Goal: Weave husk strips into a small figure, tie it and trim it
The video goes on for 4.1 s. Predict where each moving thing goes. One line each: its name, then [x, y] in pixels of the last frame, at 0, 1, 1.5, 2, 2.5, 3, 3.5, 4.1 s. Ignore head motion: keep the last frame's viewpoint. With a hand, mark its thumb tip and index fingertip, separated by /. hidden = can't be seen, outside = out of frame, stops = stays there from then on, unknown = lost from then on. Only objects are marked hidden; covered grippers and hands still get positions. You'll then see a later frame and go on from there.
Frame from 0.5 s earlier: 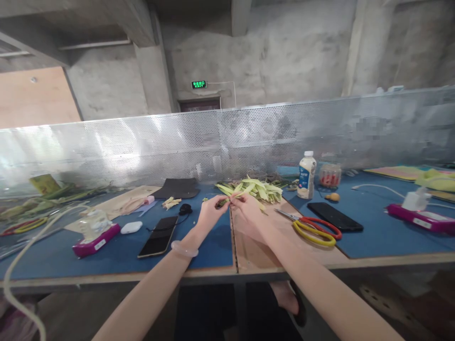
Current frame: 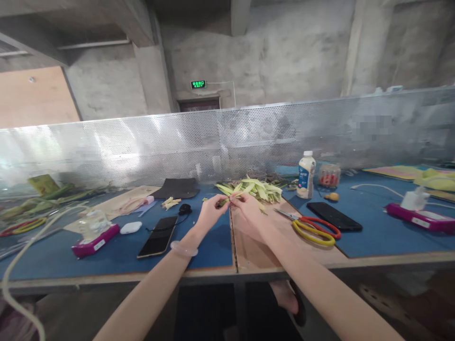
small woven husk figure: [225, 202] [226, 201] [227, 201] [226, 206] [223, 207] [220, 206] [221, 212] [219, 207]
left hand: [228, 202]/[228, 201] [229, 202]/[227, 201] [225, 198]/[219, 187] [227, 202]/[231, 205] [225, 202]/[228, 205] [222, 201]/[225, 203] [226, 206]/[229, 208] [220, 209]/[222, 209]
right hand: [230, 195]/[230, 197] [230, 197]/[231, 198] [231, 196]/[231, 197] [229, 198]/[229, 200] [229, 197]/[229, 199] [234, 193]/[234, 190] [225, 204]/[225, 204] [226, 207]/[224, 207]

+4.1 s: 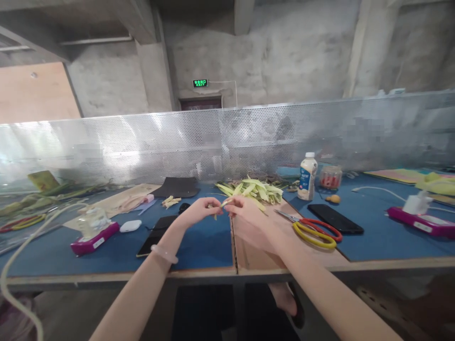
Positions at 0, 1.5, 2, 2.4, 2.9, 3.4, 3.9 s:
small woven husk figure: [220, 207] [178, 205] [188, 198] [183, 197] stops
red and yellow scissors: [309, 228] [291, 219] [218, 206] [217, 209] [216, 212] stops
left hand: [221, 209]/[222, 210] [181, 204]/[185, 204] [189, 193]/[193, 192] [183, 191]/[188, 192] stops
right hand: [227, 207]/[225, 207] [296, 229]/[301, 222] [213, 199]/[213, 212] [214, 198]/[215, 215] [209, 200]/[212, 220] [209, 204]/[211, 219] [210, 204]/[212, 221]

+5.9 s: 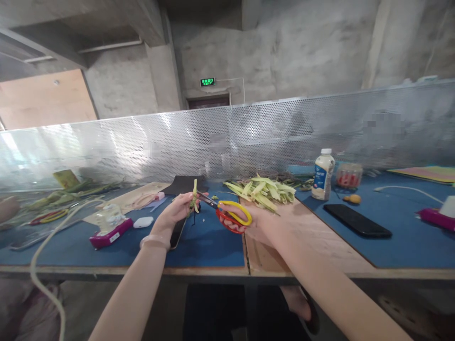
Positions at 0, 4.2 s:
red and yellow scissors: [228, 212] [227, 201]
right hand: [220, 205]/[224, 221] [225, 192]/[219, 208]

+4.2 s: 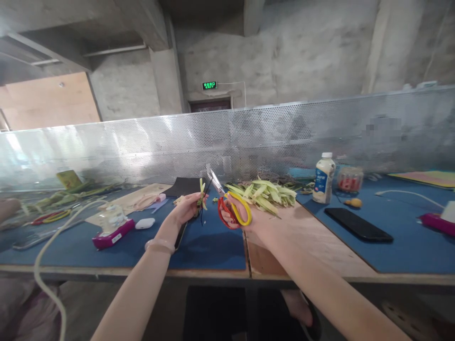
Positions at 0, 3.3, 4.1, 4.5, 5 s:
small woven husk figure: [202, 197] [198, 195] [214, 198] [239, 205] [236, 203]
red and yellow scissors: [229, 204] [242, 200] [282, 213] stops
left hand: [200, 193]/[204, 193] [198, 190]/[201, 189] [213, 193]/[216, 193] [240, 199]/[242, 200] [238, 202]/[239, 203]
right hand: [227, 195]/[221, 210] [240, 200]/[247, 200] [258, 198]/[258, 197] [245, 206]/[245, 203] [257, 199]/[256, 201]

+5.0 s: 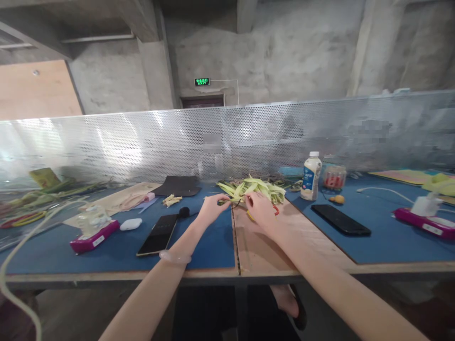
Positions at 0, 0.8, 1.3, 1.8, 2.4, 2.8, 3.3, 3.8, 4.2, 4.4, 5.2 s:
right hand: [247, 197]/[246, 199] [250, 197]/[249, 200] [243, 200]/[243, 203] [235, 206]/[234, 204] [236, 206]/[235, 203] [234, 209]/[233, 205] [234, 208]/[232, 204] [234, 208]/[233, 210] [233, 208]/[232, 210] [233, 206]/[234, 206] [233, 205]/[235, 207]

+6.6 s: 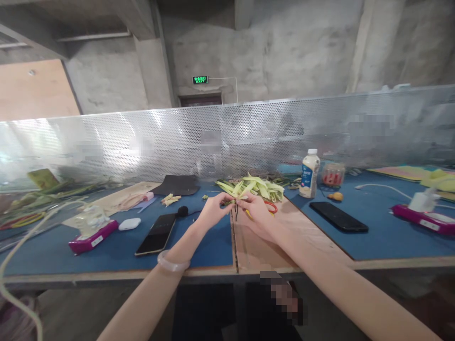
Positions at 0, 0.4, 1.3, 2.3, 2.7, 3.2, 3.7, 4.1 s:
left hand: [235, 204]/[235, 201] [233, 199]/[235, 197] [233, 203]/[235, 205] [228, 197]/[230, 198] [229, 198]/[231, 200] [228, 199]/[231, 201] [224, 198]/[229, 200] [223, 197]/[228, 198]
right hand: [236, 201]/[239, 203] [236, 201]/[237, 202] [235, 204]/[237, 206] [233, 204]/[237, 204] [231, 205]/[235, 200] [231, 204]/[230, 202] [231, 206]/[234, 200] [230, 207]/[232, 208]

